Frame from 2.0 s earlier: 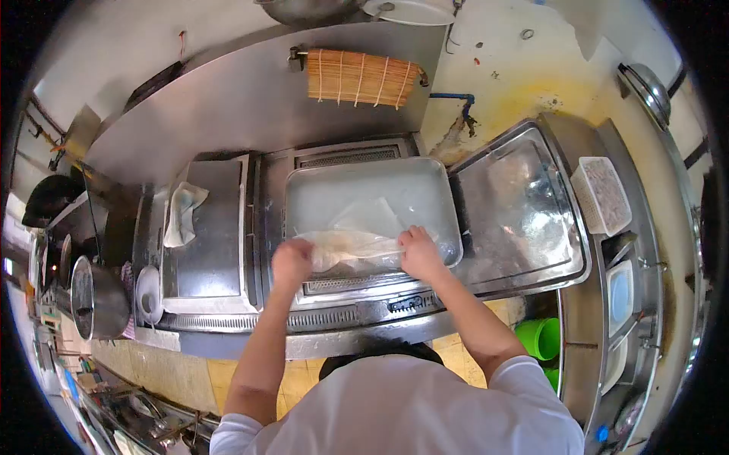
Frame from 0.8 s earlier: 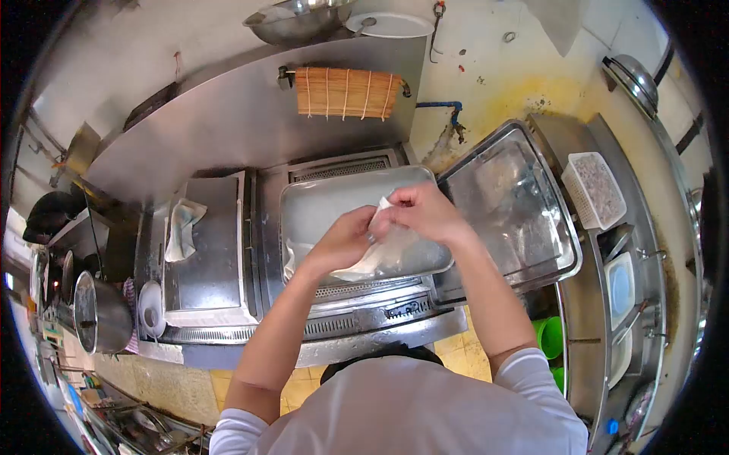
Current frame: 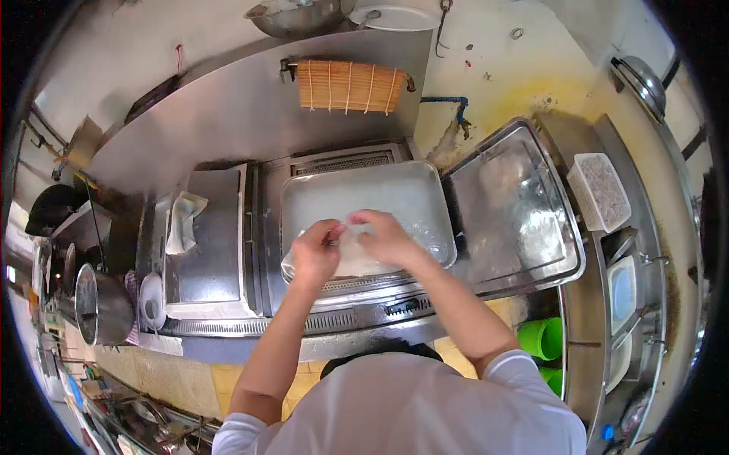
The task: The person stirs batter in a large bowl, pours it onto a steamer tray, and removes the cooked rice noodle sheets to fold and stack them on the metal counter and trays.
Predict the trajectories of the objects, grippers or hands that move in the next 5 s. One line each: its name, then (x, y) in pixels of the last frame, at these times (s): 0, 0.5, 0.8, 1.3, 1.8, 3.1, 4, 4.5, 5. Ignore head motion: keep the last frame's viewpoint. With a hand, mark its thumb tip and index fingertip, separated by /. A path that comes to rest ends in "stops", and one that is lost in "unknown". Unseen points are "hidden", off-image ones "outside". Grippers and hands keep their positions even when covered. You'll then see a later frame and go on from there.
white steaming cloth: (353, 255) (358, 258) (354, 261) (346, 256) (348, 257) (335, 244) (347, 252) (340, 252) (378, 238)
left hand: (328, 238)/(334, 227) (322, 263)/(314, 266) (347, 220)/(351, 216) (275, 247)/(271, 247) (357, 195)/(361, 186) (267, 218)/(266, 211) (290, 226)/(299, 208) (315, 228)/(320, 219) (366, 250)/(363, 263)
right hand: (361, 229)/(353, 222) (407, 250)/(410, 246) (351, 227)/(342, 221) (417, 231)/(414, 232) (353, 207)/(342, 193) (409, 238)/(407, 233) (398, 236)/(394, 230) (372, 234)/(370, 227) (401, 185)/(403, 189)

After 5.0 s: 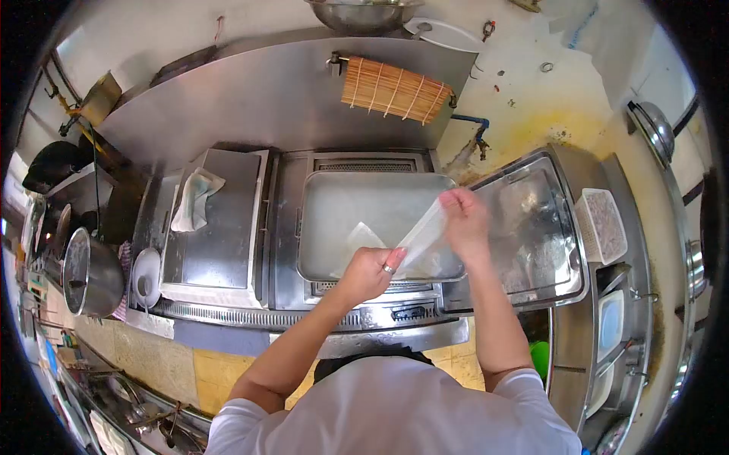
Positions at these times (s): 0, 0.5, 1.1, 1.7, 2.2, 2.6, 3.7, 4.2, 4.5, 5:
white steaming cloth: (415, 242) (428, 236) (393, 224) (384, 222) (382, 230) (382, 230) hidden hidden hidden hidden
left hand: (404, 252)/(395, 265) (335, 247)/(319, 255) (295, 193)/(296, 193) (326, 259)/(330, 253) (343, 303)/(337, 290) (326, 363)/(317, 352) outside outside outside outside
right hand: (444, 195)/(443, 198) (525, 165)/(520, 170) (506, 183)/(505, 182) (443, 260)/(443, 252) (396, 303)/(404, 286) (338, 358)/(327, 338) outside outside outside outside

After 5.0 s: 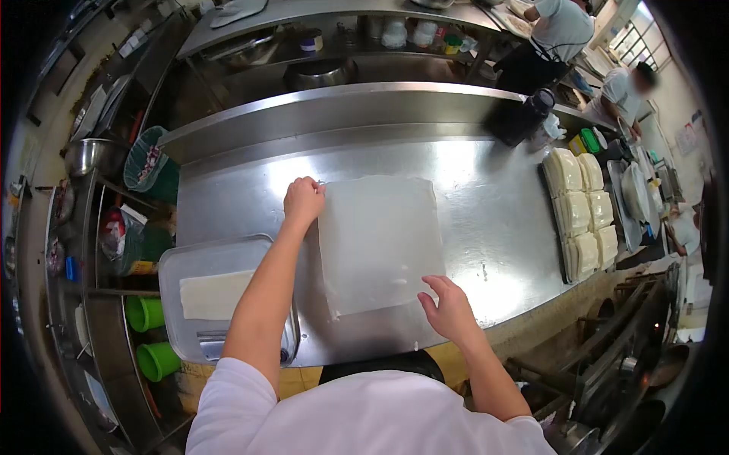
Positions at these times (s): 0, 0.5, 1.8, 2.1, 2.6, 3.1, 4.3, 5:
translucent rice noodle sheet: (380, 245) (381, 243) (379, 243) (380, 243) (379, 244) (380, 245) (380, 265) (386, 262)
left hand: (323, 188)/(314, 189) (332, 190)/(320, 184) (337, 191)/(327, 189) (337, 189)/(329, 190) (329, 185)/(322, 185) (336, 186)/(328, 186) (330, 265)/(326, 259) (326, 229)/(323, 223)
right hand: (423, 295)/(426, 279) (416, 284)/(419, 271) (434, 256)/(435, 245) (383, 181)/(382, 169) (405, 185)/(403, 184) (429, 180)/(429, 183) (418, 240)/(432, 215) (326, 263)/(335, 231)

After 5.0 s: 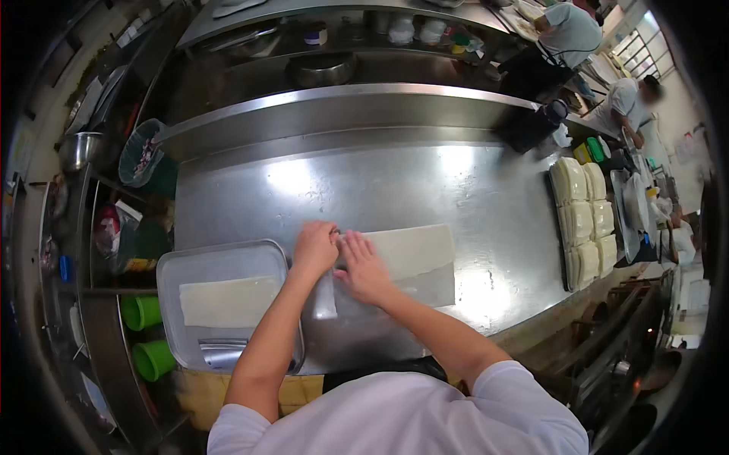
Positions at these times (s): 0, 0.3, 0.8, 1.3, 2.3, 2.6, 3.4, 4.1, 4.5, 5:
translucent rice noodle sheet: (395, 270) (394, 273) (393, 271) (393, 270) (401, 310) (400, 309) (401, 309) (518, 335) (452, 338) (263, 329)
left hand: (336, 237)/(333, 230) (345, 244)/(338, 238) (346, 243)/(339, 244) (348, 245)/(342, 242) (349, 347)/(348, 336) (332, 326)/(328, 319) (357, 315)/(348, 318) (549, 337)/(539, 338) (498, 376)/(476, 379) (199, 321)/(201, 324)
right hand: (336, 272)/(346, 239) (430, 241)/(445, 220) (389, 244)/(378, 241) (448, 234)/(444, 234) (460, 328)/(456, 322) (372, 311)/(370, 298) (435, 344)/(435, 335) (481, 339)/(480, 331) (493, 343)/(481, 331) (306, 327)/(299, 321)

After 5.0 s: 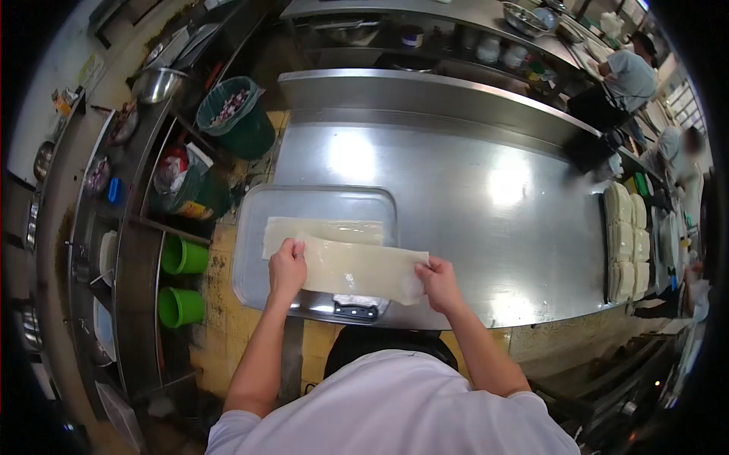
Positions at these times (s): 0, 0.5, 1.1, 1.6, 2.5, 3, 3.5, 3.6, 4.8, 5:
translucent rice noodle sheet: (360, 270) (326, 242) (324, 242) (328, 239) (328, 239) hidden hidden hidden hidden hidden
left hand: (301, 245)/(298, 250) (265, 219)/(265, 223) (267, 221)/(266, 223) (266, 249)/(253, 238) (508, 401)/(518, 383) outside outside outside stops
right hand: (416, 266)/(408, 261) (375, 234)/(368, 231) (370, 235)/(368, 234) (391, 270)/(395, 262) (509, 400)/(512, 392) outside unknown

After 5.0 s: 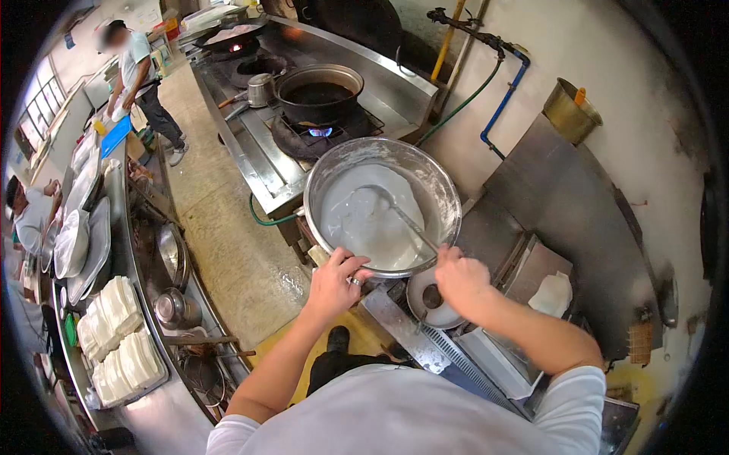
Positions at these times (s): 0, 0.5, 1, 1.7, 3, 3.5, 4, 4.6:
long metal ladle with wooden handle: (410, 225) (394, 250) (422, 244) (419, 246) (421, 244) (418, 228) (399, 229) (398, 253)
right hand: (449, 275)/(452, 255) (439, 290)/(437, 275) (475, 270)/(477, 272) (473, 277)/(476, 274) (471, 274)/(475, 269) (457, 273)/(461, 265) (435, 279)/(440, 264) (428, 273)/(437, 285)

